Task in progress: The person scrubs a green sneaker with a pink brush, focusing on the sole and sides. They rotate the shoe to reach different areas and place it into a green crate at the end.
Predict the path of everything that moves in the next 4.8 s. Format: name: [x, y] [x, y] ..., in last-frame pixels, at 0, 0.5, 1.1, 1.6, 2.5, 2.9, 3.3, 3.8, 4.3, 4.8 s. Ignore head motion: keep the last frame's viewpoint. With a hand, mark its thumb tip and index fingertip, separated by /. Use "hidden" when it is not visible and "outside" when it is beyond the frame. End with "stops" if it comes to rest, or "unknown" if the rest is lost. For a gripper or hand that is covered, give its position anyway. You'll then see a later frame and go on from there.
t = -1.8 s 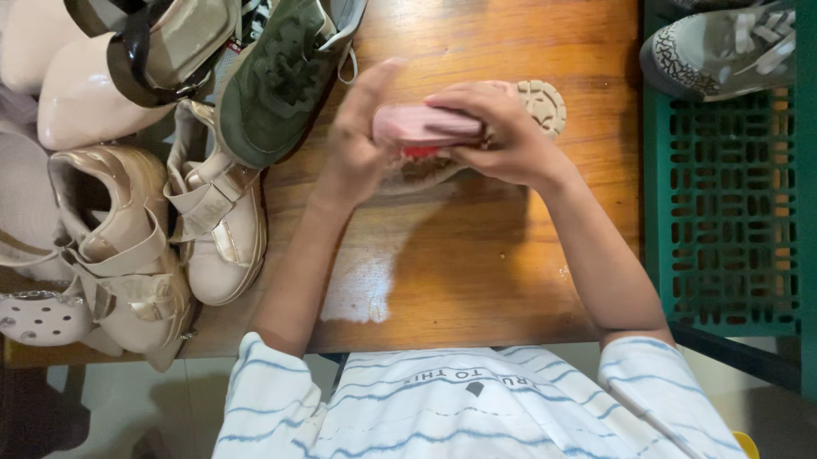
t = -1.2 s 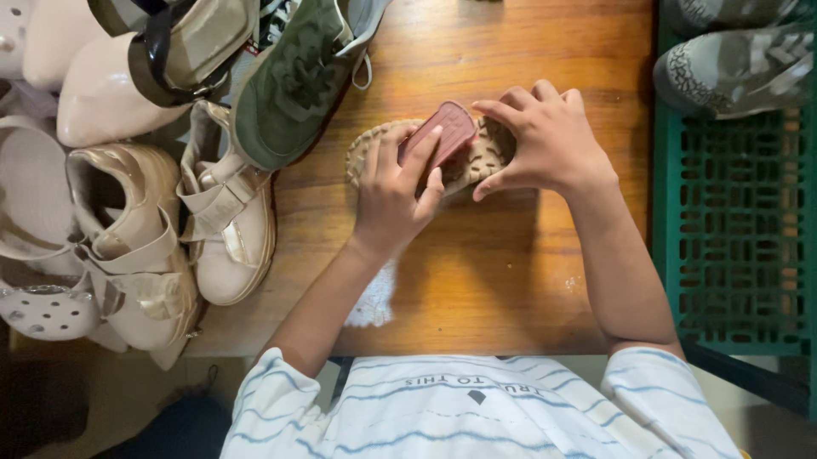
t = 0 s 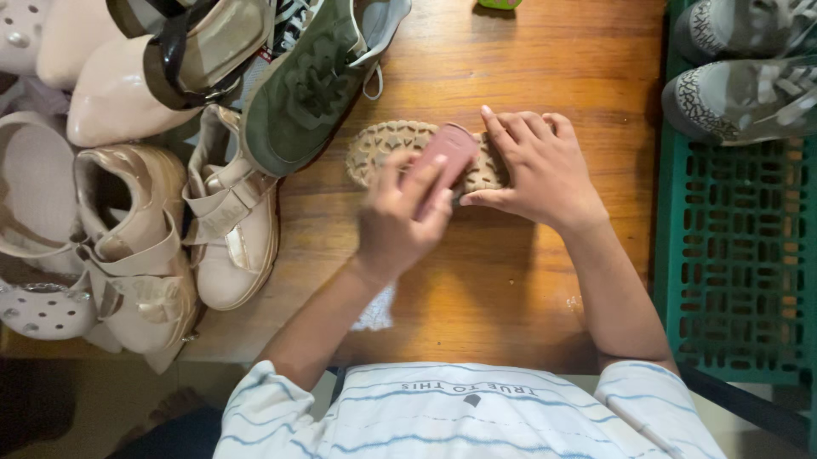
pink scrub brush: [440, 163] [416, 154] [415, 150] [425, 156] [375, 133] [386, 145] [371, 135] [432, 165] [410, 149] [371, 129]
left hand: [431, 185]/[426, 153] [418, 170]/[413, 146] [404, 166]/[395, 140] [415, 170]/[406, 147] [396, 164]/[386, 132] [404, 168]/[393, 139] [392, 164]/[384, 141] [416, 176]/[411, 154] [411, 170]/[401, 145] [389, 156]/[382, 137]

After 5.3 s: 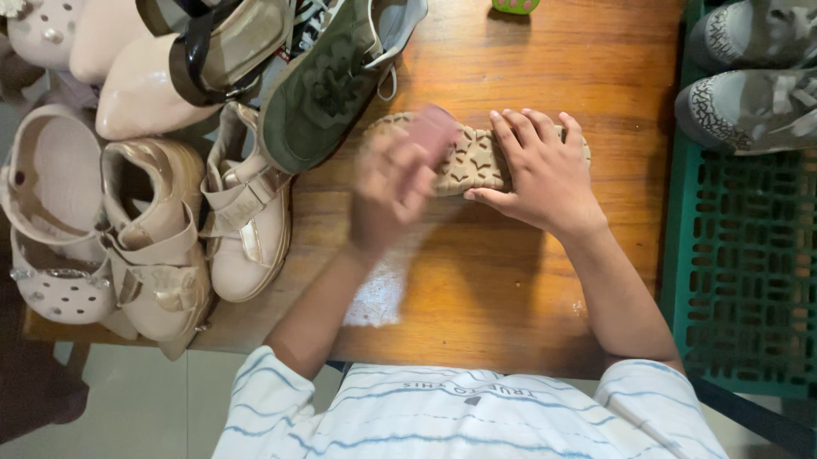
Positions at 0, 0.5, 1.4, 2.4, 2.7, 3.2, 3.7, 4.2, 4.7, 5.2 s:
pink scrub brush: [423, 148] [439, 158] [414, 141] [411, 138] [385, 127] [420, 143] [434, 152] [427, 148] [390, 128] [419, 146]
left hand: [420, 165]/[410, 149] [431, 178]/[423, 157] [415, 159]/[408, 139] [416, 157]/[406, 139] [404, 149]/[397, 127] [416, 165]/[415, 139] [430, 172]/[421, 134] [430, 165]/[418, 135] [413, 156]/[400, 129] [418, 165]/[410, 140]

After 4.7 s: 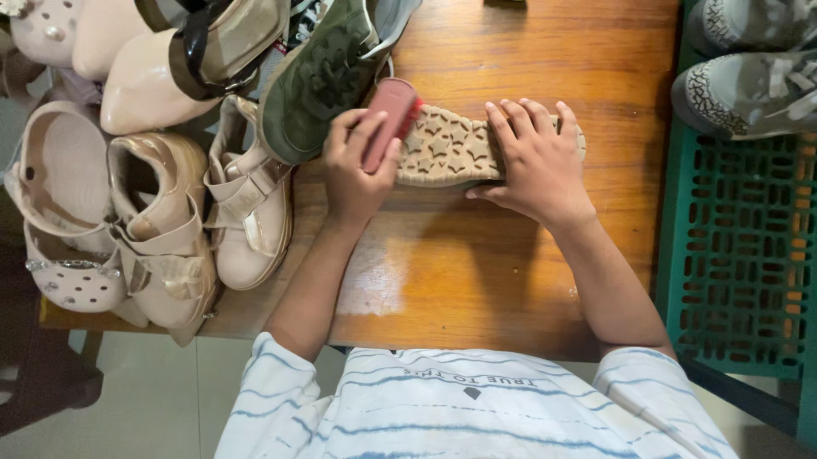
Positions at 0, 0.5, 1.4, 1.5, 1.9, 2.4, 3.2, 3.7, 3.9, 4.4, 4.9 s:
pink scrub brush: [388, 121] [418, 139] [441, 155] [412, 139] [402, 131] [387, 124] [382, 123] [400, 131] [421, 144] [390, 124] [405, 134]
left hand: [411, 149]/[398, 122] [417, 158]/[408, 133] [429, 173]/[430, 151] [417, 161]/[418, 140] [410, 155]/[411, 130] [404, 145]/[404, 121] [401, 143]/[399, 125] [409, 150]/[408, 132] [425, 162]/[423, 143] [407, 144]/[406, 128] [412, 151]/[410, 133]
right hand: [473, 200]/[492, 106] [474, 200]/[490, 106] [474, 199]/[490, 105] [474, 201]/[492, 106] [477, 201]/[495, 107] [485, 206]/[494, 107] [491, 195]/[491, 111] [483, 197]/[489, 108] stops

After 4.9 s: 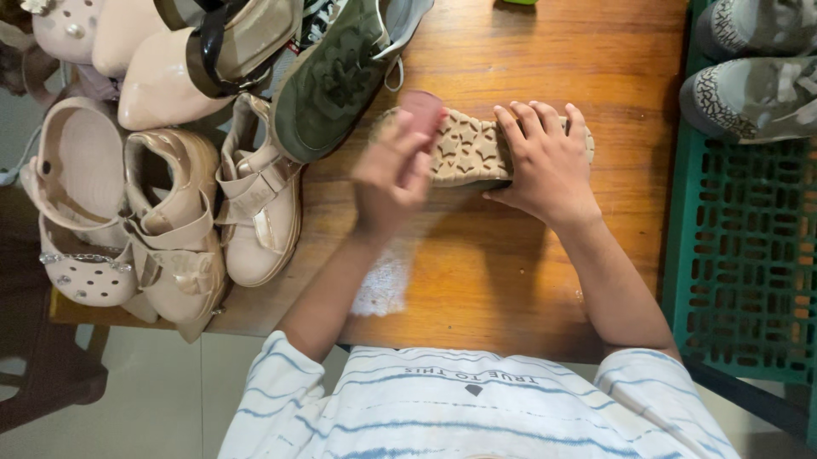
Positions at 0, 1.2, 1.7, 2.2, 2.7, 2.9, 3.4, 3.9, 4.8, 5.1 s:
green sneaker with tan sole: [479, 148] [473, 136] [475, 157] [473, 148] [472, 125] [477, 134] [467, 138] [458, 142] [448, 128] [455, 130]
pink scrub brush: [412, 133] [457, 167] [467, 133] [462, 137] [472, 127] [473, 126] [427, 124] [410, 122] [465, 145] [409, 113]
left hand: [420, 150]/[418, 131] [433, 209]/[423, 121] [443, 194]/[423, 121] [430, 161]/[415, 133] [470, 166]/[469, 126] [458, 155]/[463, 126] [443, 161]/[443, 126] [427, 149]/[408, 123] [451, 168]/[450, 138] [428, 142]/[412, 112]
right hand: [490, 197]/[499, 108] [474, 193]/[467, 143] [491, 155]/[495, 110] [468, 174]/[482, 117] [480, 145]/[497, 59] [496, 154]/[518, 69] [480, 175]/[527, 98] [470, 188]/[510, 113] [469, 178]/[521, 95] [470, 182]/[520, 101]

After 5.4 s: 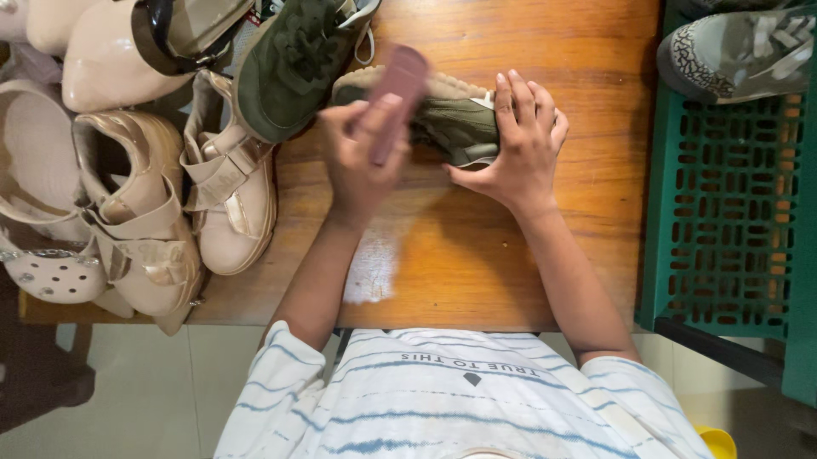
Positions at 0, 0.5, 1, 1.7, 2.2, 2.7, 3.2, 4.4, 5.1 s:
pink scrub brush: [393, 99] [391, 98] [441, 129] [389, 106] [440, 129] [445, 127] [406, 98] [447, 137] [457, 140]
left hand: [412, 139]/[406, 107] [411, 133]/[397, 101] [433, 154]/[427, 122] [408, 136]/[392, 106] [431, 160]/[433, 125] [432, 160]/[434, 129] [407, 137]/[405, 104] [434, 171]/[433, 122] [441, 169]/[442, 128]
right hand: [453, 167]/[505, 79] [461, 150]/[504, 86] [496, 128]/[502, 85] [494, 130]/[506, 82] [480, 141]/[504, 80] [456, 159]/[492, 87] stops

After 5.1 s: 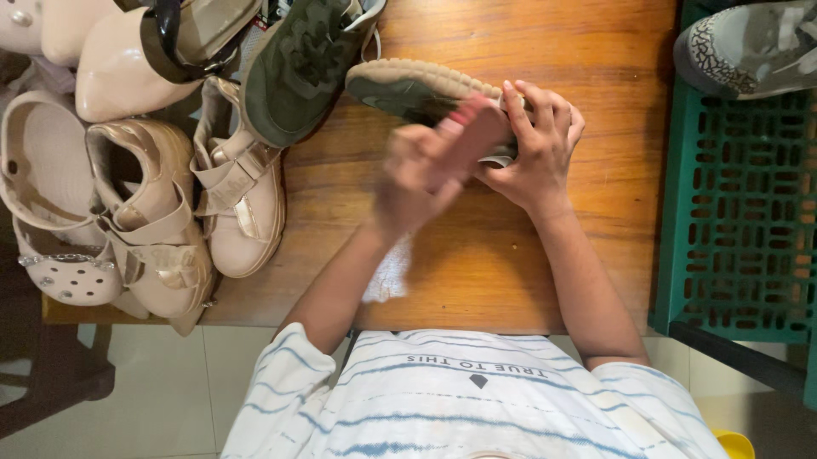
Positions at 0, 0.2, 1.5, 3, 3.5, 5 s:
green sneaker with tan sole: [440, 102] [454, 108] [462, 117] [469, 101] [452, 117] [448, 118]
pink scrub brush: [462, 140] [427, 119] [475, 104] [563, 79] [541, 88] [535, 90]
left hand: [446, 170]/[446, 129] [428, 150]/[416, 98] [453, 136]/[450, 79] [436, 106]/[412, 64] [434, 122]/[416, 75] [421, 125]/[423, 101]
right hand: [464, 160]/[505, 87] [464, 161]/[506, 87] [535, 151]/[562, 82] [544, 106]/[567, 60] [529, 116]/[552, 72] [522, 126]/[542, 81]

